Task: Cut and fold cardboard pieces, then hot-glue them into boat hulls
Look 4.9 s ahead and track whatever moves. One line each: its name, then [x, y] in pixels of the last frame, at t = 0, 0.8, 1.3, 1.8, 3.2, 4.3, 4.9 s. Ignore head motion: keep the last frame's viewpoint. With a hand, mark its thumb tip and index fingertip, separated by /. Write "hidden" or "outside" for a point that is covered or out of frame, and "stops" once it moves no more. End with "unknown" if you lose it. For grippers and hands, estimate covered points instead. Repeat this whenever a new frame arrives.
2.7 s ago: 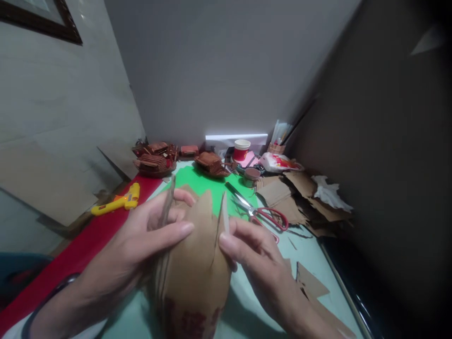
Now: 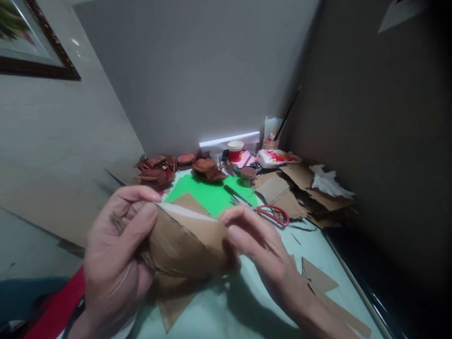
folded cardboard boat hull: [182, 243] [186, 306] [196, 316] [207, 308] [187, 301] [180, 309] [174, 295]
left hand: [161, 202]/[154, 197] [190, 266]/[182, 246] [216, 269]/[211, 266] [217, 261]/[222, 264] [183, 253]/[178, 252] [173, 260]/[164, 266] [171, 251]/[165, 235]
right hand: [224, 223]/[224, 233] [198, 285]/[226, 316] [213, 289]/[252, 317] [215, 275]/[245, 309] [215, 285]/[205, 286] [212, 307]/[211, 298] [205, 320]/[213, 294]

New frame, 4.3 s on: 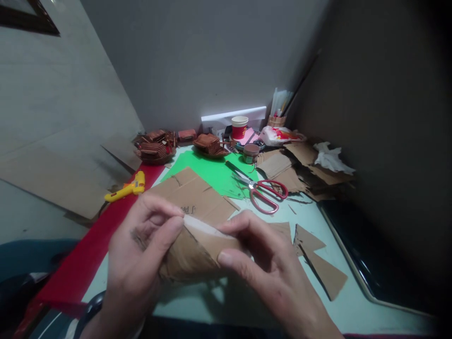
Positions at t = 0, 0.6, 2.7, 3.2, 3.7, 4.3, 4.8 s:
folded cardboard boat hull: [192, 250] [187, 237] [78, 223] [82, 196] [100, 235] [129, 227] [131, 227]
left hand: [183, 213]/[175, 217] [183, 200]/[177, 187] [72, 210]/[69, 178] unknown
right hand: [220, 250]/[220, 243] [215, 257]/[223, 239] [95, 236]/[77, 198] [64, 228]/[51, 229] [109, 199]/[98, 168] [111, 198]/[136, 186] [104, 202]/[126, 200]

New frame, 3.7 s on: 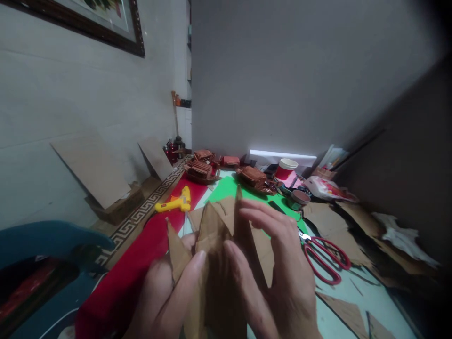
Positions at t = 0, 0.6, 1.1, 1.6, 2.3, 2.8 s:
folded cardboard boat hull: [214, 278] [227, 271] [238, 276] [245, 278] [245, 274] [251, 270]
left hand: [199, 289]/[197, 258] [207, 248]/[207, 246] [211, 252]/[215, 260] [216, 251]/[218, 270] [243, 277]/[214, 206] [237, 244]/[223, 201]
right hand: [236, 243]/[242, 213] [225, 237]/[229, 222] [225, 242]/[232, 241] [230, 235]/[242, 245] [232, 237]/[229, 204] [262, 220]/[238, 224]

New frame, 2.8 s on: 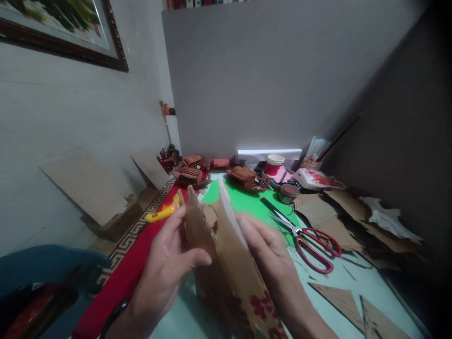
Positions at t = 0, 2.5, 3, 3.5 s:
yellow hot glue gun: [166, 212] [165, 209] [139, 211] [198, 150]
right hand: [236, 219]/[215, 225] [148, 227]/[154, 220] [131, 218]/[137, 220] [203, 176]/[217, 168]

